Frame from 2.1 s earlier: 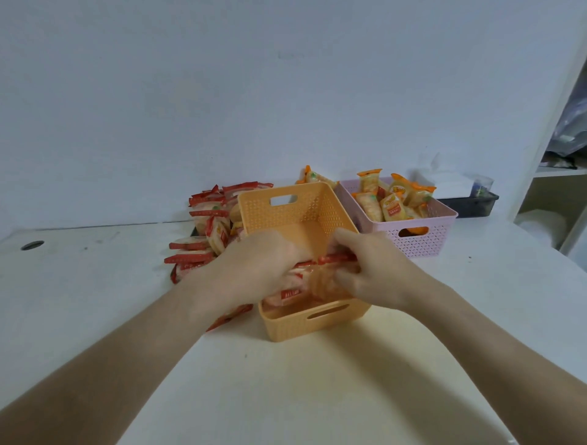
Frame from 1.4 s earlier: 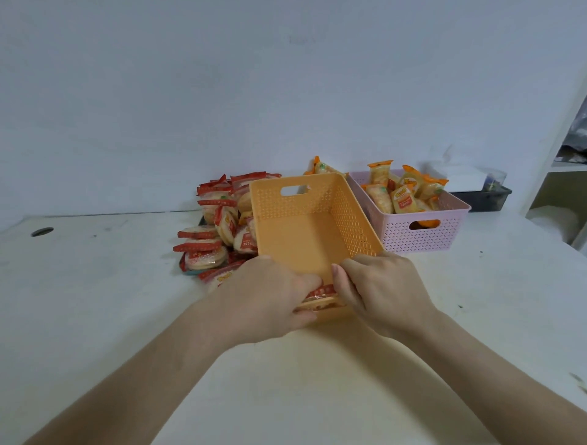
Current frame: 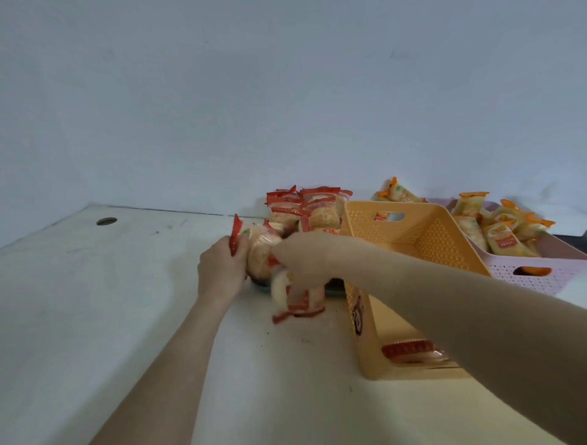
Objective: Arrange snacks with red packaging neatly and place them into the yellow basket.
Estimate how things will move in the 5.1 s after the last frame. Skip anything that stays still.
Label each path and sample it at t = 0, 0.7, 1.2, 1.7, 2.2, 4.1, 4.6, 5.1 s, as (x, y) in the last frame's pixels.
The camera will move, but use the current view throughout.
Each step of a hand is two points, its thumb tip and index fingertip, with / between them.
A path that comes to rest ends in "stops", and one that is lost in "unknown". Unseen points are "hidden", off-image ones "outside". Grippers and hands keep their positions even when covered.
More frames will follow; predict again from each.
red-edged rice cracker packet: (258, 250) (301, 193) (415, 318) (406, 331) (396, 330) stops
bunch of red-edged cracker packets: (298, 292) (384, 202) (435, 244) (445, 300) (440, 305) (409, 325) stops
red-edged rice cracker packet: hidden (270, 254) (270, 254) (270, 254) (270, 254) hidden (266, 252) (277, 201)
red-edged rice cracker packet: hidden (331, 257) (331, 257) (331, 257) (331, 257) (331, 257) (321, 258) (312, 259)
left hand: (244, 230)/(242, 253) (298, 167)/(292, 175) (430, 302)/(422, 304) (437, 309)/(433, 257) (428, 287)/(429, 283) (317, 229)/(293, 208) (284, 246)/(269, 232) (281, 192)/(272, 187)
right hand: (287, 289)/(285, 272) (396, 201)/(393, 162) (435, 242)/(436, 219) (444, 304)/(425, 273) (462, 328)/(424, 289) (313, 244)/(313, 226) unknown

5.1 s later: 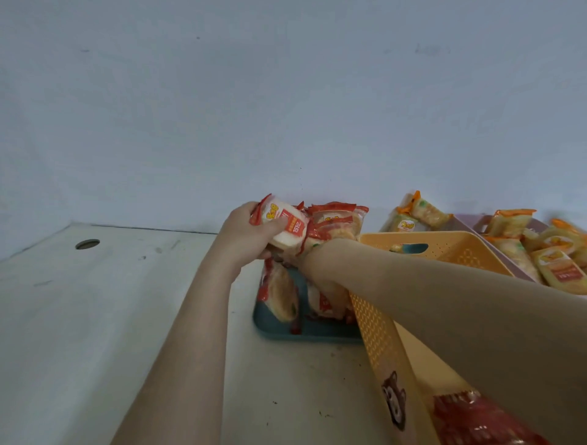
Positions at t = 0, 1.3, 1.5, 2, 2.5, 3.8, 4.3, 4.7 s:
red-edged rice cracker packet: (283, 225) (462, 346) (451, 352) (442, 348) (432, 361) (369, 421) stops
red-edged rice cracker packet: (328, 299) (522, 347) (536, 373) (559, 376) outside stops
red-edged rice cracker packet: hidden hidden hidden hidden hidden (475, 304) (435, 282) (466, 217)
left hand: (288, 215)/(277, 208) (493, 359)/(485, 331) (491, 374)/(480, 356) (485, 368)/(444, 352) (490, 375)/(463, 366) (297, 324)/(309, 320) unknown
right hand: (325, 295)/(301, 263) (459, 303)/(472, 294) (480, 333)/(461, 330) (529, 365)/(510, 366) (526, 322)/(495, 303) (485, 313)/(470, 297) (420, 285)/(418, 278) (478, 213)/(477, 194)

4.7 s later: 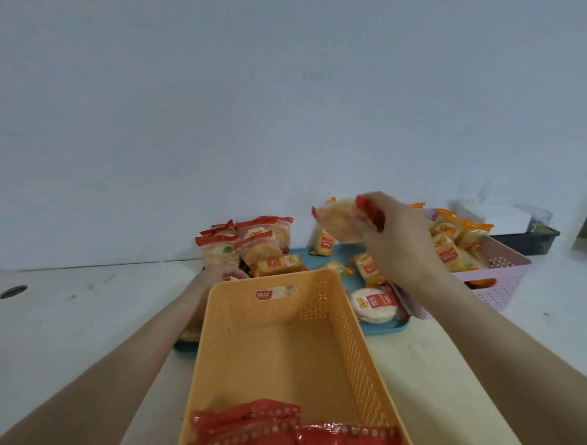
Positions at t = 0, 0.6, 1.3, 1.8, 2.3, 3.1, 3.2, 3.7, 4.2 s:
red-edged rice cracker packet: hidden (227, 257) (250, 443) (243, 422) (271, 382) (237, 413) stops
red-edged rice cracker packet: (345, 219) (321, 415) (336, 437) (334, 418) stops
large bunch of red-edged cracker packets: (246, 242) (246, 242) (246, 242) (246, 242) (246, 242) (246, 242) (246, 242) (244, 241) (235, 205)
right hand: (350, 215)/(352, 198) (302, 409)/(290, 399) (276, 402)/(272, 381) (299, 370)/(291, 352) (292, 357)/(287, 307) (271, 236)/(259, 223) (285, 216)/(284, 200) (251, 259)/(270, 214) (246, 221)/(254, 185)

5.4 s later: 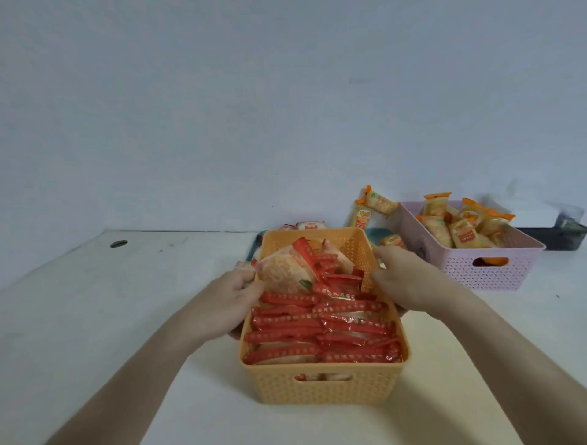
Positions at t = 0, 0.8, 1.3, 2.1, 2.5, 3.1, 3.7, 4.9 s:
yellow plastic basket: (323, 312) (182, 259) (187, 272) (187, 272) (187, 272) (195, 270) (225, 298) (225, 298)
large bunch of red-edged cracker packets: (307, 270) (171, 228) (185, 233) (187, 240) (186, 243) (183, 248) (221, 264) (228, 265)
left hand: (266, 276)/(275, 294) (104, 253)/(128, 256) (151, 233)/(163, 201) (163, 240)/(179, 233) (166, 245)/(175, 243) (136, 259)/(158, 247) (214, 274)/(223, 273) (226, 268)/(228, 257)
right hand: (366, 265)/(356, 278) (214, 235)/(211, 242) (209, 231)/(208, 218) (213, 241)/(210, 243) (196, 243)/(202, 244) (199, 252)/(208, 248) (220, 269)/(241, 276) (240, 241)/(251, 238)

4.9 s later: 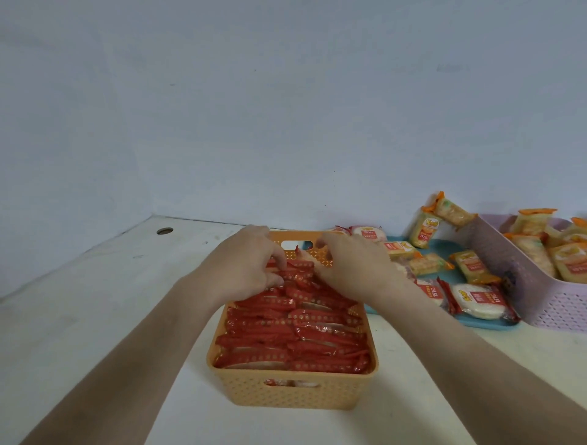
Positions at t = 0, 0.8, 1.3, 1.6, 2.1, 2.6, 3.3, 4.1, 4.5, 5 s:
large bunch of red-edged cracker packets: (295, 277) (300, 265) (290, 279) (291, 284) (296, 285) (296, 286) (251, 277) stops
small stack of red-edged cracker packets: (449, 295) (449, 295) (449, 295) (449, 295) (449, 295) (449, 295) (449, 295) (440, 294) (452, 282) (460, 169)
left hand: (288, 278)/(290, 265) (272, 249)/(281, 249) (276, 267)/(294, 255) (297, 289)/(301, 272) (288, 279)/(301, 263) (292, 279)/(295, 275) (355, 292)/(366, 293) (449, 285)/(407, 256) (457, 272)/(436, 273) (499, 166)/(465, 155)
right hand: (306, 249)/(315, 244) (311, 226)/(318, 218) (294, 299)/(296, 272) (332, 291)/(289, 276) (304, 297)/(295, 281) (293, 297)/(321, 288) (352, 259)/(341, 240) (468, 294)/(480, 271) (470, 251)/(451, 262) (473, 153)/(428, 169)

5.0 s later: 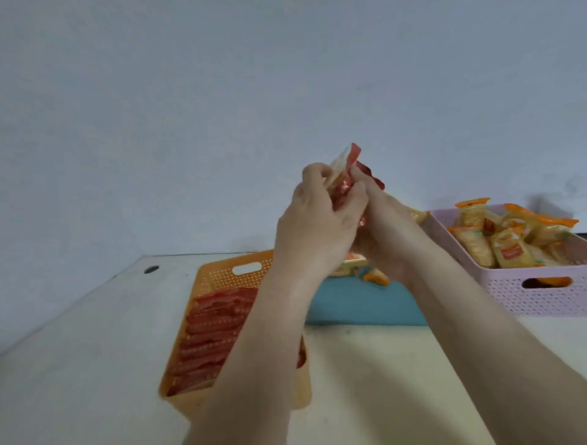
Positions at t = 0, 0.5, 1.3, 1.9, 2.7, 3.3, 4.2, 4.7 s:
yellow plastic basket: (229, 330) (229, 330) (185, 328) (163, 347) (172, 330) stops
large bunch of red-edged cracker packets: (225, 303) (225, 303) (207, 301) (192, 306) (169, 312) stops
small stack of red-edged cracker packets: (349, 182) (245, 266) (201, 263) (174, 276) (190, 274) stops
pair of red-edged cracker packets: hidden hidden (293, 255) (293, 255) (293, 255) (303, 251) (314, 292) (312, 250)
pair of red-edged cracker packets: (327, 245) (327, 245) (327, 245) (327, 245) (327, 245) (326, 245) (321, 264) (338, 246)
orange snack packet: (348, 257) (348, 257) (348, 257) (348, 257) (360, 244) (369, 238) stops
orange snack packet: (380, 268) (380, 268) (380, 268) (380, 268) (386, 261) (402, 272) (402, 272) hidden
left hand: (359, 179)/(336, 173) (238, 286)/(229, 257) (169, 277)/(169, 267) (241, 249)/(240, 224) (334, 283)/(326, 274) (303, 262)/(297, 249) (323, 309)/(308, 268) (310, 255)/(305, 223)
right hand: (348, 169)/(316, 188) (254, 261)/(263, 254) (226, 289)/(234, 280) (210, 301)/(218, 312) (334, 268)/(322, 258) (339, 252)/(331, 235) (307, 270)/(330, 252) (320, 224)/(314, 237)

